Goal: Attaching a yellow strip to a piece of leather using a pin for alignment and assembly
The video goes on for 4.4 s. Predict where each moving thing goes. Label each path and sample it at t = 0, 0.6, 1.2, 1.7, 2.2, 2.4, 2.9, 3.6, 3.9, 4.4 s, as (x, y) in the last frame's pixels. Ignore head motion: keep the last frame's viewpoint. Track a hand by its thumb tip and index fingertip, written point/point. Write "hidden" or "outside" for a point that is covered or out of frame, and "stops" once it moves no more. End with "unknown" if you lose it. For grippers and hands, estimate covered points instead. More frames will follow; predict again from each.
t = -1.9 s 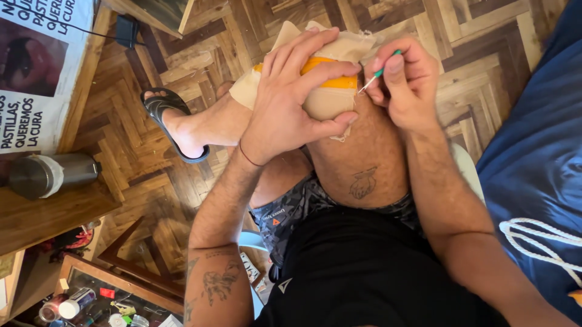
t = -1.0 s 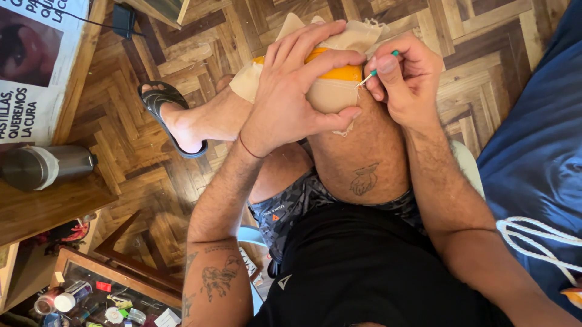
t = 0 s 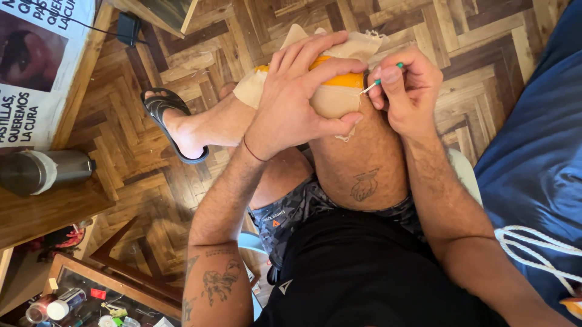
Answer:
beige fabric piece with yellow strip: (333, 80) (333, 80) (324, 78) (302, 91) (331, 171) (352, 223) (412, 285) (395, 270) (397, 274) (370, 215)
green-handled pin tool: (379, 81) (377, 82) (400, 71) (430, 93) (452, 200) (459, 231) (424, 228) (412, 222) (411, 222) (421, 264)
left hand: (356, 115)/(360, 69) (356, 115)/(360, 69) (362, 110)/(358, 75) (366, 110)/(366, 94) (405, 186)/(408, 166) (420, 227)/(424, 221) (421, 273)/(421, 274) (403, 257)/(403, 259) (406, 268)/(404, 258) (381, 218)/(380, 211)
right hand: (388, 66)/(381, 74) (384, 70)/(379, 77) (407, 62)/(404, 63) (433, 98)/(449, 79) (432, 192)/(438, 177) (437, 229)/(439, 206) (431, 246)/(430, 214) (417, 238)/(416, 212) (416, 237)/(415, 211) (437, 271)/(422, 245)

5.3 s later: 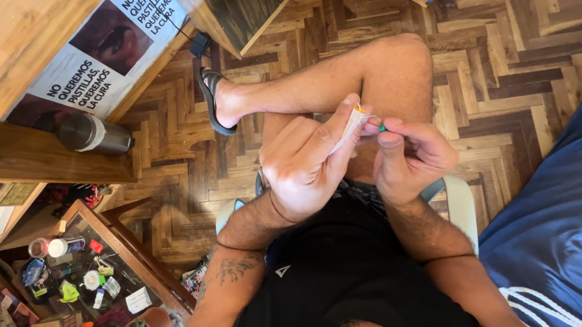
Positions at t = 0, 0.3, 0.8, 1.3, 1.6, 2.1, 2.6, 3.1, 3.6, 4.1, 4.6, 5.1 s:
beige fabric piece with yellow strip: (353, 125) (351, 126) (353, 126) (345, 127) (346, 128) (352, 133) (346, 129) (346, 129) (349, 132) (334, 134) (328, 123) (312, 134)
green-handled pin tool: (382, 128) (382, 129) (380, 124) (379, 131) (377, 131) (376, 136) (377, 138) (375, 137) (374, 137) (393, 134) hidden hidden
left hand: (362, 118)/(350, 100) (362, 118)/(350, 101) (361, 122)/(350, 105) (354, 119)/(342, 103) (356, 121)/(343, 106) (352, 129)/(347, 108) (345, 130)/(341, 106) (345, 129)/(340, 104) (343, 133)/(345, 106) (348, 130)/(356, 109) (328, 101)/(348, 92) (294, 83)/(313, 64)
right hand: (386, 133)/(392, 125) (385, 133)/(391, 126) (385, 131)/(387, 121) (386, 134)/(391, 128) (382, 134)/(388, 129) (382, 140)/(385, 133) (383, 141)/(388, 133) (378, 142)/(382, 132) (378, 143)/(380, 134) (403, 133)/(409, 122) (396, 63)/(398, 54) (330, 103)/(331, 78)

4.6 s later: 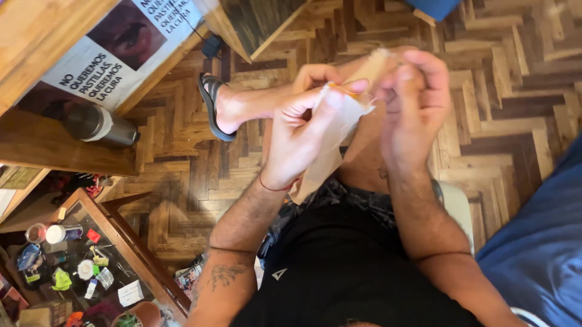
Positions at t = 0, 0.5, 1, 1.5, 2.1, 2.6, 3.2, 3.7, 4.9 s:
beige fabric piece with yellow strip: (338, 123) (322, 133) (313, 100) (308, 116) (306, 134) (321, 146) (329, 157) (330, 161) (331, 163)
green-handled pin tool: hidden hidden hidden hidden (322, 70) (331, 99) (341, 110) (358, 95) (363, 102)
left hand: (341, 100)/(361, 94) (310, 81)/(330, 65) (297, 88)/(289, 82) (260, 93)/(271, 93) (293, 107)/(293, 138) (303, 120)/(314, 125) (316, 130)/(323, 136) (315, 133)/(318, 149) (317, 137)/(321, 150)
right hand: (407, 71)/(410, 62) (342, 104)/(344, 81) (331, 67)/(322, 72) (339, 61)/(330, 68) (315, 78)/(309, 51) (361, 61)/(338, 92) (370, 78)/(349, 106) (366, 82)/(358, 108) (363, 92)/(356, 115)

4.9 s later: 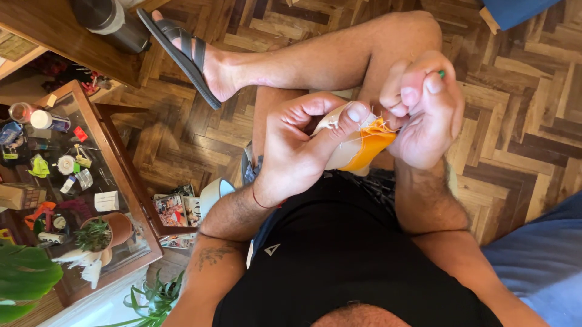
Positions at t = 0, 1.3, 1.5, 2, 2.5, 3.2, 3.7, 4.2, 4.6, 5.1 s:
beige fabric piece with yellow strip: (364, 145) (359, 151) (357, 152) (355, 155) (359, 155) (344, 85) (341, 54) (316, 32) (305, 43) (310, 63)
green-handled pin tool: (423, 91) (415, 114) (412, 113) (410, 112) (412, 113) (412, 11) (421, 10) (339, 23) (328, 41) (337, 67)
left hand: (360, 112)/(357, 128) (359, 117)/(345, 139) (358, 119)/(342, 142) (359, 121)/(351, 136) (367, 125)/(361, 128) (350, 41)/(348, 46) (349, 20)/(349, 13) (305, 30)/(288, 20) (297, 54)/(282, 49) (302, 73)/(287, 74)
right hand: (429, 80)/(407, 103) (426, 106)/(400, 123) (421, 104)/(397, 122) (419, 104)/(394, 124) (422, 106)/(395, 124) (434, 8)/(407, 12) (409, 8)/outside (340, 24)/(345, 21) (327, 45)/(332, 44) (334, 68)/(343, 71)

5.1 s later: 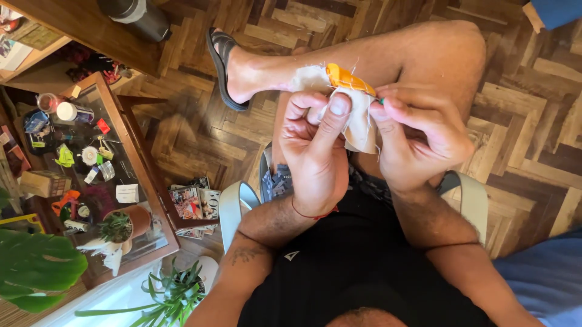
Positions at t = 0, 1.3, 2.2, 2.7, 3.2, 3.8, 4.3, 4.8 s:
beige fabric piece with yellow strip: (350, 95) (334, 94) (345, 96) (347, 99) (336, 86) (338, 88) stops
green-handled pin tool: (380, 101) (366, 101) (371, 101) (377, 103) (394, 84) (375, 99) (373, 97) (369, 100)
left hand: (341, 105)/(324, 105) (343, 106)/(306, 89) (352, 108)/(314, 99) (359, 110)/(318, 107) (347, 100)/(308, 95) (349, 107)/(310, 103) (352, 106)/(316, 104) (355, 106)/(314, 97)
right hand: (377, 102)/(386, 106) (364, 109)/(373, 94) (366, 107)/(378, 96) (372, 107)/(382, 95) (392, 88)/(397, 81) (375, 97)/(383, 98) (375, 97)/(380, 95) (369, 103)/(376, 98)

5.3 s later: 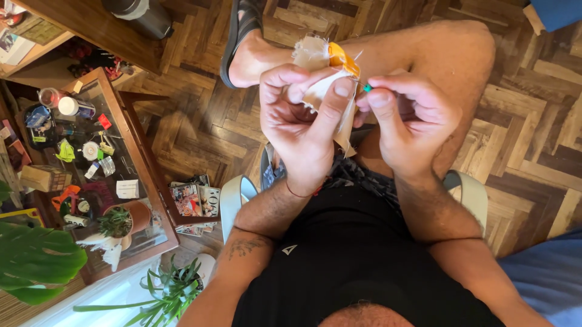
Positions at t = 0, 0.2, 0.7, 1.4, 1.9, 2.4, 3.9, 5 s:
beige fabric piece with yellow strip: (335, 73) (337, 78) (341, 79) (353, 65) (355, 76) (360, 85) (360, 91) (363, 80)
green-handled pin tool: (366, 88) (373, 88) (371, 92) (376, 91) (371, 106) (371, 107) (376, 97) (375, 96)
left hand: (343, 89)/(306, 80) (350, 96)/(312, 86) (357, 103)/(317, 97) (367, 98)/(366, 71) (360, 103)/(358, 88) (357, 100)/(363, 91) (358, 92)/(379, 76) (361, 95)/(377, 85)
right hand: (374, 91)/(373, 84) (380, 93)/(380, 83) (379, 95)/(379, 88) (378, 97)/(380, 88) (374, 118)/(372, 99) (373, 114)/(377, 103) (379, 105)/(380, 95) (379, 103)/(383, 99)

